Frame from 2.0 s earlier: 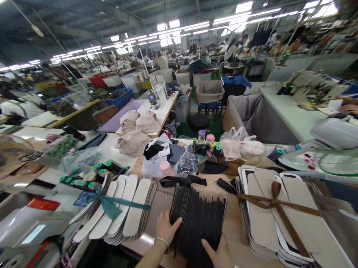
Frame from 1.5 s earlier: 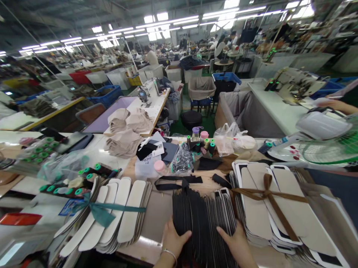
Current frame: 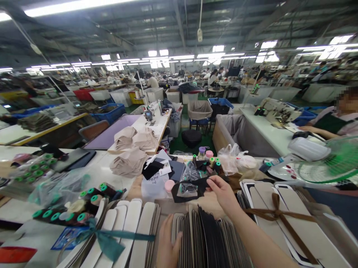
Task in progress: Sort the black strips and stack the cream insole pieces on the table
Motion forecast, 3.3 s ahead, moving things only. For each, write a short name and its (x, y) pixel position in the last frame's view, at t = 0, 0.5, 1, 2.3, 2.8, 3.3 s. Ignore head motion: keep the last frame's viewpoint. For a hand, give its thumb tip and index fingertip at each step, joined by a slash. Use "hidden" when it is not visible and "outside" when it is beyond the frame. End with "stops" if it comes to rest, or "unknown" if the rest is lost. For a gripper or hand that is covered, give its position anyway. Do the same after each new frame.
stack of cream and black insole pieces: (204, 238) (187, 224) stops
long black fabric strip: (193, 190) (239, 247) outside hidden hidden hidden
left hand: (177, 233)/(173, 217) (218, 263)/(219, 263) outside unknown
right hand: (208, 180)/(207, 182) (282, 250)/(275, 239) outside unknown

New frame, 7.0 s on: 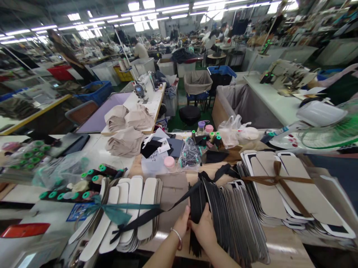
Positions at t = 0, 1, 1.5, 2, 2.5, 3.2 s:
stack of cream and black insole pieces: (215, 217) (194, 214) (199, 213) (209, 213) (214, 210) (214, 206)
long black fabric strip: (168, 207) (163, 210) stops
right hand: (192, 217)/(207, 204) (192, 219)/(188, 202) (190, 210)/(192, 203) (241, 219)/(246, 213) (223, 211)/(223, 209) (223, 207)/(219, 204)

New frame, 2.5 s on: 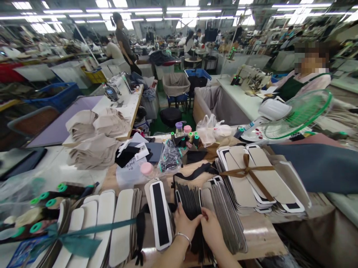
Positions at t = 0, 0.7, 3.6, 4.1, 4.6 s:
stack of cream and black insole pieces: (193, 212) (191, 208) (224, 218) (164, 226) (162, 215)
left hand: (197, 216)/(179, 203) (197, 212)/(179, 202) (222, 237)/(214, 226) (162, 231)/(165, 220) unknown
right hand: (200, 212)/(201, 209) (200, 208)/(197, 205) (229, 236)/(232, 227) (185, 226)/(185, 219) (169, 202)/(171, 198)

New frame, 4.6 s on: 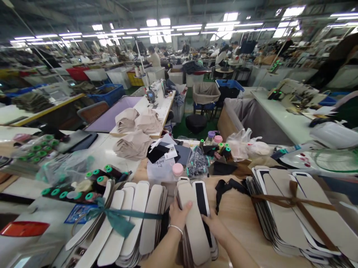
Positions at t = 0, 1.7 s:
right hand: (204, 209)/(205, 205) (205, 201)/(209, 195)

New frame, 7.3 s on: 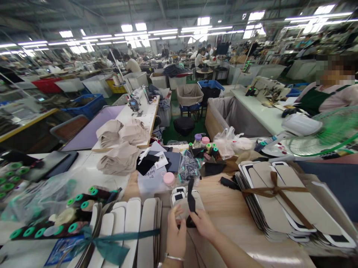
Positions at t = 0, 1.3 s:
long black fabric strip: (191, 199) (178, 221)
left hand: (188, 222)/(185, 209) (184, 222)/(183, 225)
right hand: (187, 214)/(188, 217) (186, 230)/(189, 229)

